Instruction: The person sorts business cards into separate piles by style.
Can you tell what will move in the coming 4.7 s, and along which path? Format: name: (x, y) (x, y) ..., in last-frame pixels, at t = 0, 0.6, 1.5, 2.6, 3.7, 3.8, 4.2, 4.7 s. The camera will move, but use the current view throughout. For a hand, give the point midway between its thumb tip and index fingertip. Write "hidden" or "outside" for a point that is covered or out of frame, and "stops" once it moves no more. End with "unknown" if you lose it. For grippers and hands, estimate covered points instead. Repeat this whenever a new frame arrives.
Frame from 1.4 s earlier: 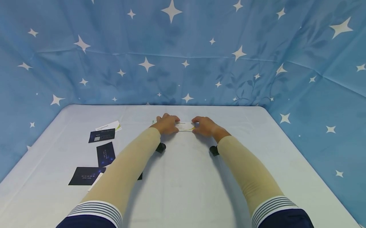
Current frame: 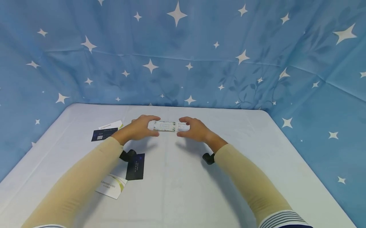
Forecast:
white and gold business card: (112, 186) (112, 186) (102, 187) (121, 165) (183, 128) (184, 127) stops
left hand: (162, 126) (126, 149) (108, 182) (123, 163) (181, 128) (183, 127) stops
right hand: (181, 127) (146, 149) (125, 182) (138, 160) (195, 128) stops

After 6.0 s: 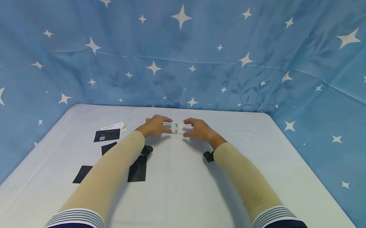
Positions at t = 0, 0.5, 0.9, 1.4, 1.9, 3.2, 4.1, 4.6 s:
white and gold business card: (114, 126) (114, 126) (116, 126) (119, 125) (130, 130) (143, 135) (170, 126) (186, 126)
dark business card with QR code: (107, 135) (107, 135) (107, 135) (107, 135) (119, 140) hidden (119, 137) (119, 137)
left hand: (175, 127) (150, 129) (129, 127) (123, 126) (136, 129) (143, 136) (165, 125) (182, 125)
right hand: (185, 128) (162, 131) (153, 135) (151, 135) (150, 136) (153, 132) (182, 126) (198, 125)

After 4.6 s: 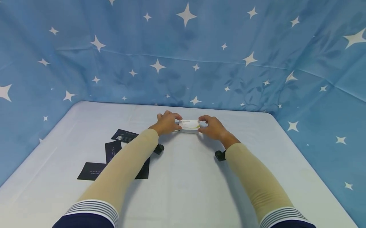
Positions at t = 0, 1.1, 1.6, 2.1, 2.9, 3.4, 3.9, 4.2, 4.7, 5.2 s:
dark navy business card: (144, 170) (144, 170) (144, 170) (144, 170) (144, 170) (144, 167) (152, 161) (153, 161) (150, 154) (145, 127)
left hand: (185, 124) (188, 128) (188, 128) (180, 127) (146, 153) (143, 158) (147, 157) (149, 157) (147, 152) (142, 128)
right hand: (201, 124) (202, 128) (202, 128) (192, 129) (151, 164) (152, 168) (163, 158) (164, 159) (164, 152) (158, 127)

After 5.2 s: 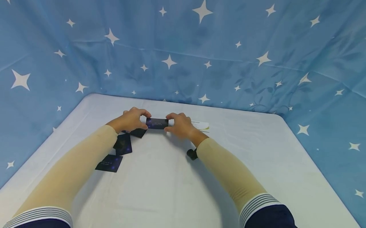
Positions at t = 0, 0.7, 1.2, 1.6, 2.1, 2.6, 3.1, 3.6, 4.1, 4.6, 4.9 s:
dark navy business card: (157, 124) (155, 119) (154, 118) (152, 117) (152, 117) (152, 117) (152, 117) (152, 117) hidden hidden hidden
dark business card with QR code: (137, 132) (137, 132) (137, 132) (137, 132) (134, 129) (134, 130) (135, 130) (143, 124) (155, 118) stops
left hand: (152, 123) (151, 118) (150, 117) (140, 122) (129, 127) (129, 128) (130, 127) (138, 123) (149, 118) stops
right hand: (167, 124) (165, 119) (162, 119) (149, 125) (143, 131) (143, 131) (144, 129) (153, 123) (163, 118) stops

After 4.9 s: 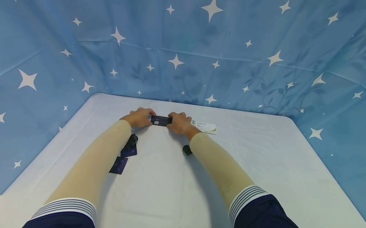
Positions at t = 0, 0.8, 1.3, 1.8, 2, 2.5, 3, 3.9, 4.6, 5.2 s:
dark navy business card: (130, 150) (130, 150) (130, 147) (143, 145) (143, 144) (143, 144) (157, 126) (161, 121) stops
left hand: (156, 120) (142, 125) (132, 138) (134, 140) (136, 140) (137, 140) (151, 124) (156, 120) (154, 121) (128, 151)
right hand: (170, 120) (149, 139) (136, 160) (148, 148) (149, 147) (151, 145) (166, 126) (170, 121) (163, 123) (139, 153)

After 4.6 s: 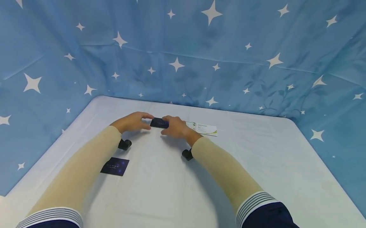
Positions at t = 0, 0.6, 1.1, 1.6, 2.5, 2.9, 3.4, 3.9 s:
dark navy business card: (116, 167) (116, 167) (111, 171) (132, 166) (144, 157) (147, 151) (157, 130) (162, 122)
left hand: (155, 123) (129, 152) (114, 169) (129, 166) (141, 158) (143, 148) (153, 128) (159, 119)
right hand: (164, 125) (140, 154) (127, 176) (146, 166) (156, 155) (160, 148) (168, 129) (172, 122)

